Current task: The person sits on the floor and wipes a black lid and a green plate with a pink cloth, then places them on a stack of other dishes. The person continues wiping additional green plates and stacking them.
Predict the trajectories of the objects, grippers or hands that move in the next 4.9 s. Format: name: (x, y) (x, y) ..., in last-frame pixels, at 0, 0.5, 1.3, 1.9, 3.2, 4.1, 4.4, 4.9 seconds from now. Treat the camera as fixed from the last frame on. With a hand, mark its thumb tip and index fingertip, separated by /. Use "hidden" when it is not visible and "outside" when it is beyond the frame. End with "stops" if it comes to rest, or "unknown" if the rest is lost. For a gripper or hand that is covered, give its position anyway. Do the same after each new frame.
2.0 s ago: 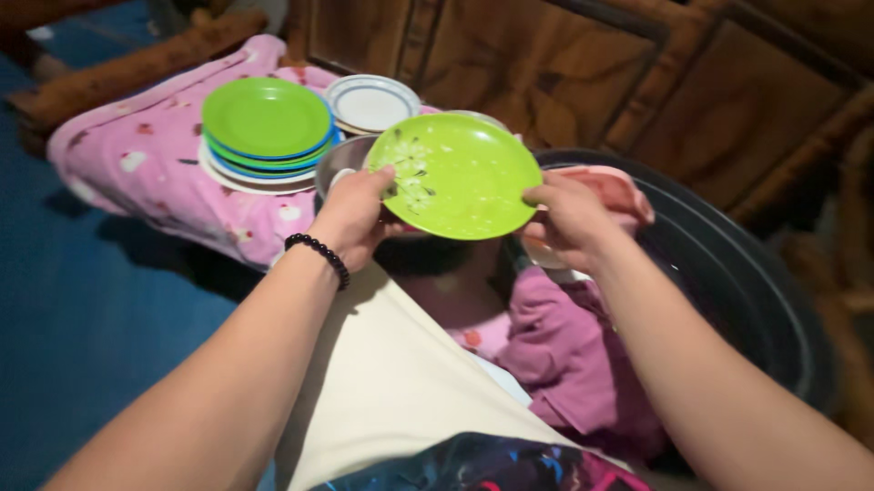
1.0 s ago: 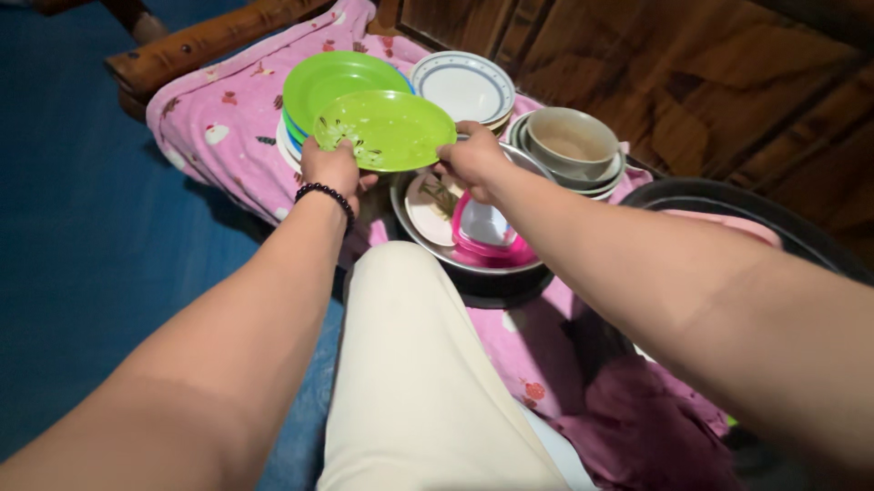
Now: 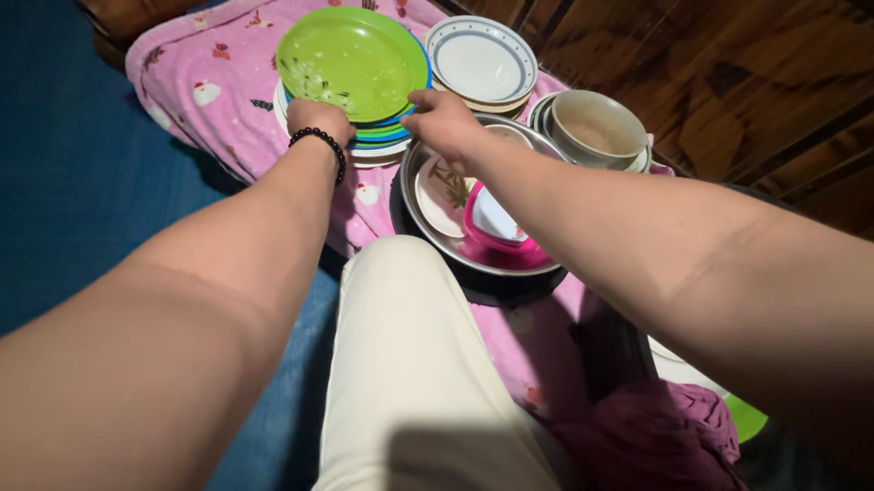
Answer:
green plate with flower print: (345, 68) (498, 415) stops
green plastic plate: (744, 416) (744, 416) (744, 416) (734, 404) outside outside outside outside
pink cloth: (658, 434) (658, 434) (620, 416) (643, 431) (666, 420) (677, 461) (669, 466) (652, 469)
left hand: (336, 113)/(326, 101) (412, 100)/(401, 60) (712, 430)/(677, 395) (766, 391)/(725, 372) (770, 360)/(783, 352) outside outside outside
right hand: (402, 120)/(407, 95) (470, 158)/(469, 126) (698, 406)/(678, 400) (718, 410)/(705, 410) outside outside outside outside

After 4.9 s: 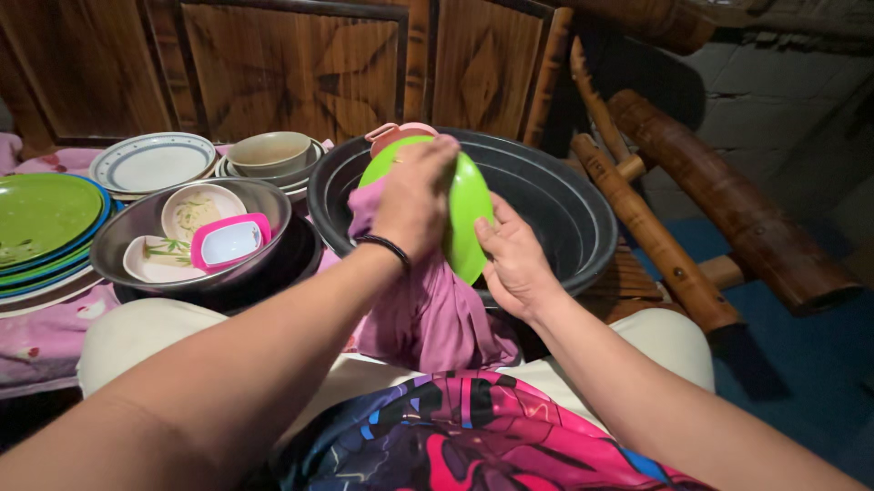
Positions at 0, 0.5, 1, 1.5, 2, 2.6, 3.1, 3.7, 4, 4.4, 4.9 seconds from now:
green plastic plate: (434, 207) (431, 209) (425, 206) (452, 210) (417, 190) (450, 204) (435, 197) (430, 204) (431, 207) (461, 208) (432, 213)
left hand: (446, 186)/(463, 153) (456, 184)/(468, 132) (465, 170)/(474, 155) (424, 151)/(436, 134) (482, 225)/(499, 193) (418, 209)/(442, 173) (469, 184)/(469, 176) (469, 170)/(480, 162) (457, 170)/(472, 155) (435, 120)/(431, 118) (459, 153)/(456, 139)
right hand: (477, 218)/(468, 191) (474, 221)/(465, 193) (476, 220)/(469, 193) (464, 235)/(462, 192) (479, 224)/(478, 184) (487, 220)/(484, 185) (492, 217)/(490, 182) (478, 223)/(474, 183) (476, 225)/(472, 187) (474, 234)/(468, 193) (476, 222)/(466, 193)

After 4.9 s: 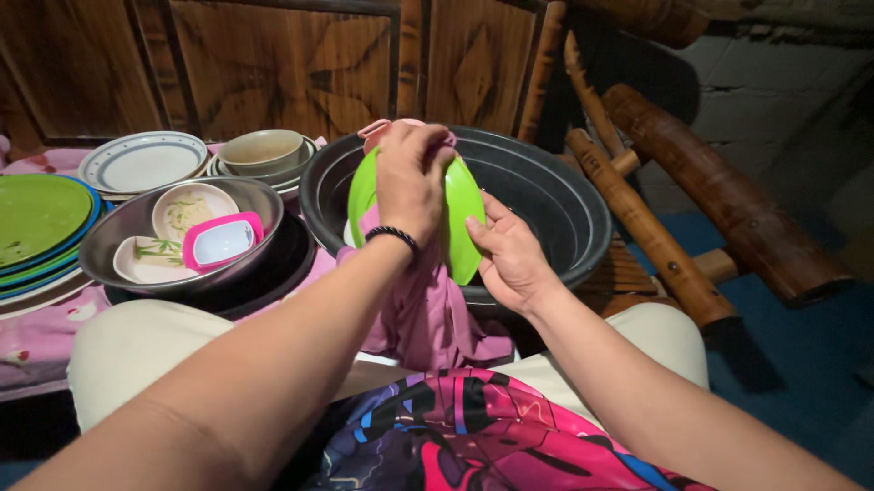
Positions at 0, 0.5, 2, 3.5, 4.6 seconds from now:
left hand: (452, 151)/(450, 137) (453, 167)/(458, 157) (427, 165)/(438, 152) (435, 172)/(450, 144) (446, 181)/(472, 163)

